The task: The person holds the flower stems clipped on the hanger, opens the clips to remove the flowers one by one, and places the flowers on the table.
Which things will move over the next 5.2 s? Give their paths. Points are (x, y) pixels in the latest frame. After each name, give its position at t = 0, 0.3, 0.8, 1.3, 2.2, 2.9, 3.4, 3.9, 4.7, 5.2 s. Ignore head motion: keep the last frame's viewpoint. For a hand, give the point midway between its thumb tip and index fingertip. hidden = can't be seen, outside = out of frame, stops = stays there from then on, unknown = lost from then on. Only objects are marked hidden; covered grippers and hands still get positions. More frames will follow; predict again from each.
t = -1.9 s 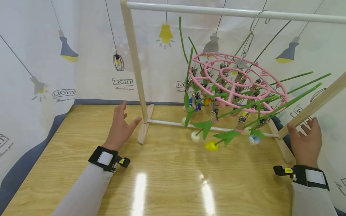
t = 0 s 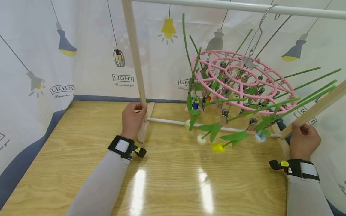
wooden rack with white rails: (249, 7) (249, 7) (249, 7) (230, 8) (212, 6) (194, 4) stops
pink round clip hanger: (243, 79) (242, 79) (239, 79) (225, 79) (208, 78) (190, 76) stops
yellow tulip: (256, 128) (256, 127) (254, 128) (239, 127) (223, 125) (207, 121) (206, 121) (206, 120) (210, 122) (210, 122)
white tulip: (225, 121) (226, 121) (224, 122) (210, 122) (195, 121) (179, 117) (179, 118) (179, 118) (184, 121) (184, 121)
white tulip: (190, 102) (190, 102) (189, 102) (177, 103) (164, 103) (149, 102) stops
left hand: (148, 106) (148, 106) (148, 105) (138, 106) (125, 106) (113, 106) stops
right hand: (290, 121) (291, 122) (291, 122) (280, 121) (266, 118) (253, 115) (255, 115) (254, 115) (265, 107) (234, 122)

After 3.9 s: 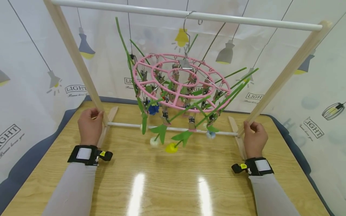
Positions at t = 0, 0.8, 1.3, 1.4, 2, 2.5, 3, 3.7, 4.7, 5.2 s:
left hand: (105, 110) (105, 110) (106, 111) (106, 110) (106, 110) (104, 106) (128, 105) (193, 125) stops
right hand: (243, 121) (253, 113) (223, 127) (211, 131) (187, 134) (186, 136) (186, 136) (187, 137) (185, 138) (185, 139)

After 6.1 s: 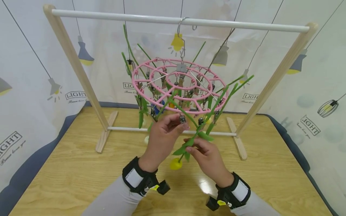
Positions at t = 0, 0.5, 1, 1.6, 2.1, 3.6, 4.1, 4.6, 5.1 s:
yellow tulip: (198, 132) (212, 131) (254, 117) (271, 115) (260, 133) (266, 148) stops
white tulip: (159, 114) (159, 114) (159, 114) (159, 114) (159, 114) (159, 114) (159, 114) (159, 114) (173, 124)
left hand: (185, 120) (187, 121) (187, 121) (186, 122) (186, 122) (187, 120) (189, 128) (172, 134) (166, 124)
right hand: (186, 144) (206, 139) (250, 123) (267, 122) (259, 134) (266, 147) (255, 139) (196, 145) (171, 134)

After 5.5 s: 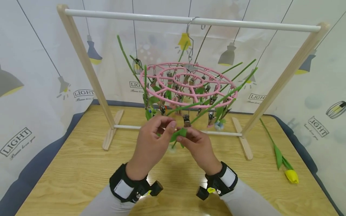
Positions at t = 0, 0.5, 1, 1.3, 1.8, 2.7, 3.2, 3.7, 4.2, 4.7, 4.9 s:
white tulip: (190, 124) (194, 124) (195, 124) (197, 122) (195, 123) (191, 125) (192, 133) (198, 142) (226, 143) (263, 121) (271, 119)
left hand: (177, 124) (182, 124) (189, 121) (190, 119) (188, 120) (184, 120) (184, 118) (186, 119) stops
right hand: (179, 134) (182, 137) (181, 135) (181, 137) (179, 138) (178, 140) (181, 143) (186, 154) (209, 152) (247, 130) (257, 129)

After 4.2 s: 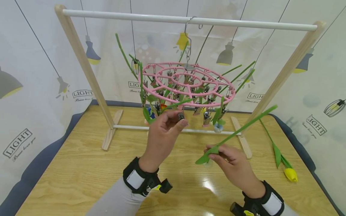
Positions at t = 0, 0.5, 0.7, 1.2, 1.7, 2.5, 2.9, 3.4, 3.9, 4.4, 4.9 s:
white tulip: (223, 142) (259, 120) (268, 118) (262, 129) (260, 142) (260, 147) stops
white tulip: (164, 109) (164, 109) (164, 109) (164, 109) (164, 109) (164, 109) (164, 109) (164, 109) (164, 109) (163, 121) (166, 120)
left hand: (185, 118) (186, 119) (186, 118) (186, 118) (185, 119) (186, 118) (188, 118) (185, 123) (160, 115) (161, 108) (163, 109)
right hand: (208, 152) (246, 129) (255, 128) (259, 133) (258, 141) (258, 146) (258, 146) (249, 137) (196, 140) (167, 128) (163, 127)

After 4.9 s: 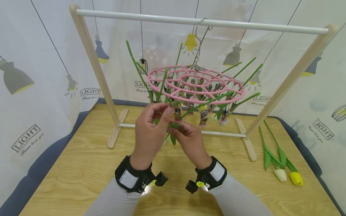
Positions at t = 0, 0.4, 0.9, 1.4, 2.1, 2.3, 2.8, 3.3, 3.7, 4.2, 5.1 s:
white tulip: (182, 118) (186, 116) (189, 118) (193, 119) (195, 120) (195, 120) (193, 121) (194, 125) (197, 130) (212, 134) (261, 118)
left hand: (172, 109) (176, 110) (183, 112) (188, 116) (188, 119) (188, 120) (187, 120) (188, 121) (190, 119) stops
right hand: (171, 126) (174, 128) (178, 131) (181, 133) (181, 134) (181, 135) (179, 133) (181, 138) (186, 140) (196, 145) (244, 129)

